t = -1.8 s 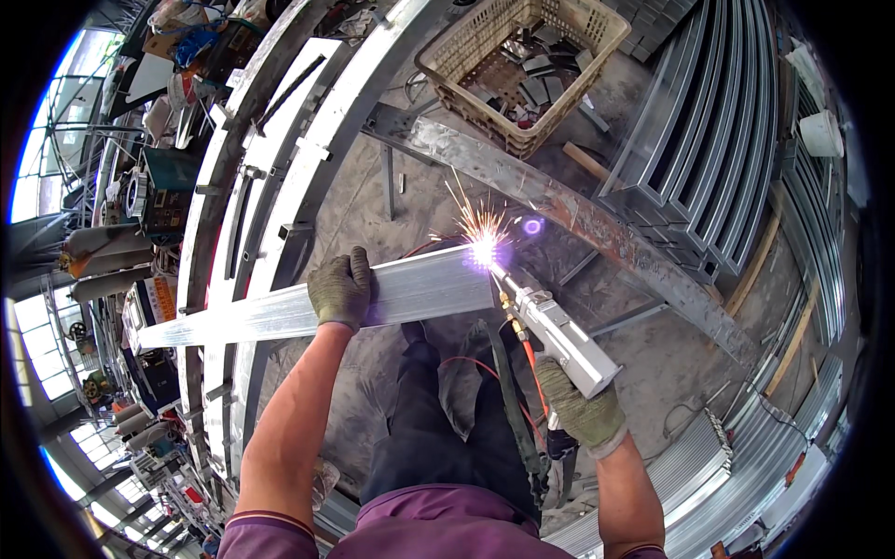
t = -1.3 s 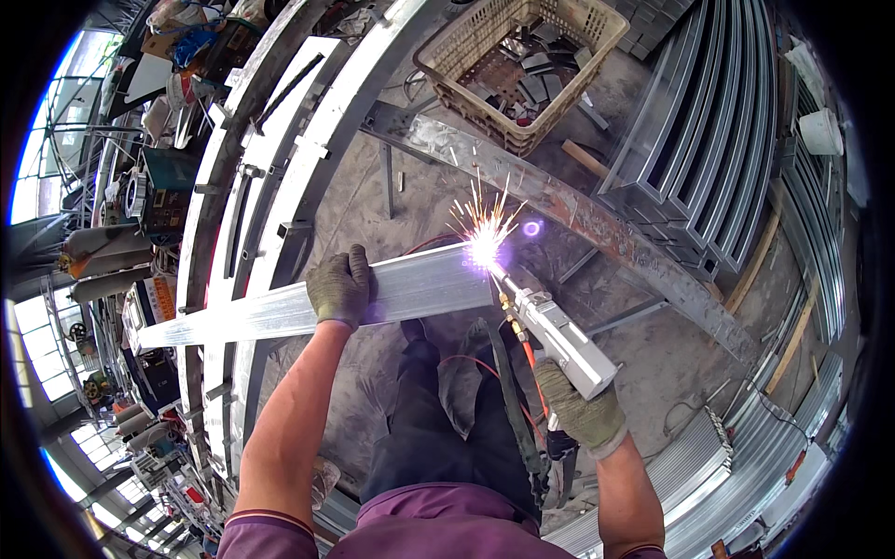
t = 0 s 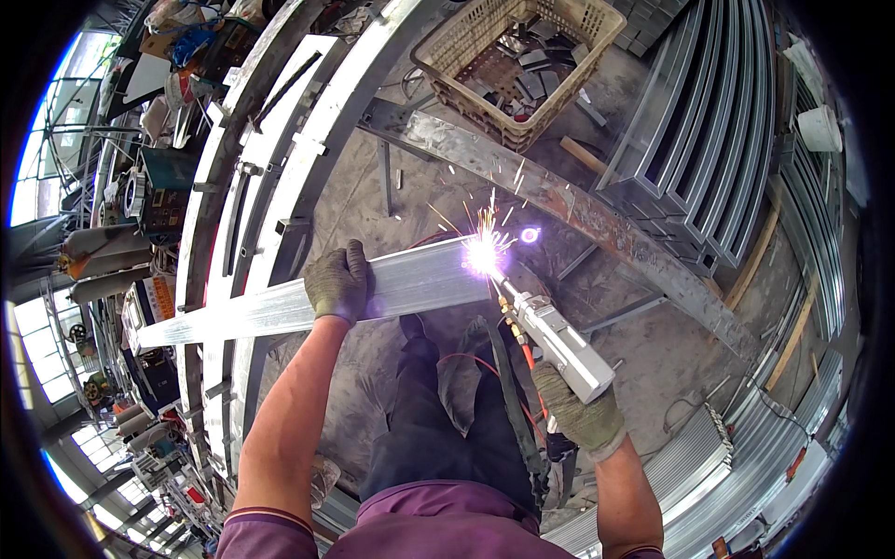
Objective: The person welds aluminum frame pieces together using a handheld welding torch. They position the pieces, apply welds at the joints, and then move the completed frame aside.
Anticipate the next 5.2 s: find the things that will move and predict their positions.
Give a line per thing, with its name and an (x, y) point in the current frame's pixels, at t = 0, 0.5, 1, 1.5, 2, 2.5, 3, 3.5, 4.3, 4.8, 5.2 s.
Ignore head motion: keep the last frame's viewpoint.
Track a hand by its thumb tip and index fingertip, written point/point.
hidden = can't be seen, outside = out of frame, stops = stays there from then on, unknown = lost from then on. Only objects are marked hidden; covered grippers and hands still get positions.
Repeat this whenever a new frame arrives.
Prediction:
silver handheld welding torch: (558, 341) (558, 345) (558, 349) (558, 351) (558, 352) (558, 354) (557, 357) (558, 359) (557, 364) stops
right hand: (538, 382)/(540, 354) (535, 383)/(537, 363) (535, 389)/(535, 368) (534, 389)/(537, 370) (533, 391)/(538, 373) (533, 399)/(534, 380) (532, 397)/(536, 376) (535, 406)/(533, 384) stops

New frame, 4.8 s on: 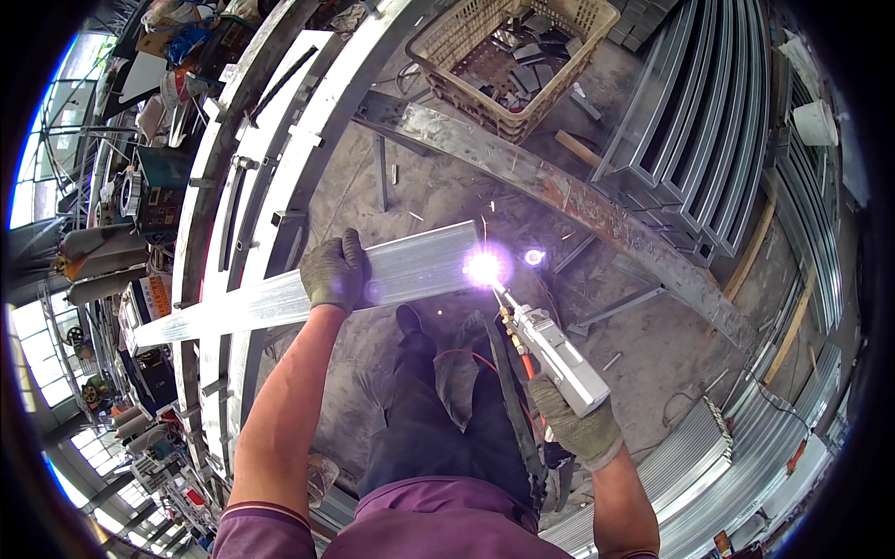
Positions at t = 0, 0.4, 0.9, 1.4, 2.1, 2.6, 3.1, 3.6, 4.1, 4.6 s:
silver handheld welding torch: (557, 354) (556, 356) (556, 360) (555, 363) (556, 368) (550, 373) (561, 376) (565, 315) (562, 304) (556, 302)
right hand: (536, 391)/(538, 374) (535, 396)/(537, 374) (535, 398)/(537, 381) (534, 401)/(536, 382) (534, 405)/(536, 388) (523, 408)/(529, 385) (533, 407)/(545, 389) (543, 350)/(546, 330) (540, 339)/(542, 333) (534, 337)/(537, 337)

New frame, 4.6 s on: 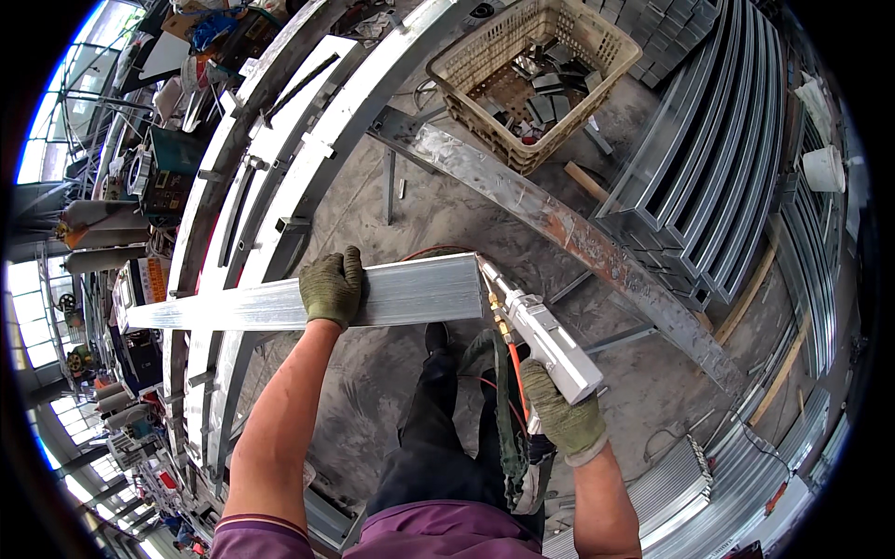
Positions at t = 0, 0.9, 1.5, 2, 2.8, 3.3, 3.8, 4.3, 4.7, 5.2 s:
silver handheld welding torch: (548, 340) (544, 340) (544, 341) (544, 344) (549, 350) (549, 345) (547, 346) (548, 349) (546, 353) (547, 358)
right hand: (523, 372)/(525, 372) (516, 379)/(523, 359) (516, 379)/(521, 364) (514, 380)/(521, 367) (523, 381)/(529, 368) (524, 379)/(528, 368) (518, 382)/(524, 366) (521, 386)/(524, 373) (520, 390)/(526, 376) (519, 396)/(525, 380)

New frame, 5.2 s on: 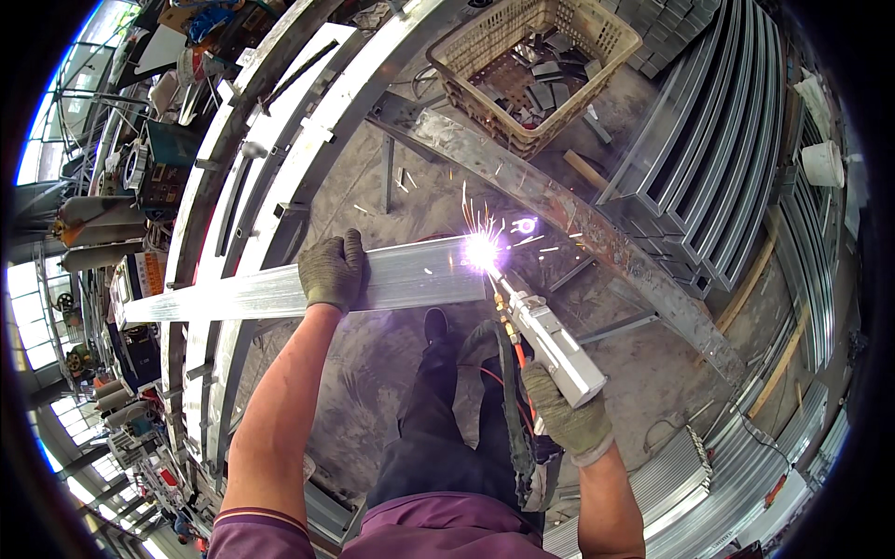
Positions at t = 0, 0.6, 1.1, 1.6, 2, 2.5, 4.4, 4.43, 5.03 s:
silver handheld welding torch: (552, 341) (554, 355) (562, 348) (560, 362) (558, 361) (556, 361) (550, 365) stops
right hand: (525, 380)/(530, 364) (533, 391)/(536, 383) (539, 381)/(543, 361) (534, 401)/(538, 382) (530, 399)/(534, 382) (527, 402)/(534, 382) (522, 405)/(524, 388) stops

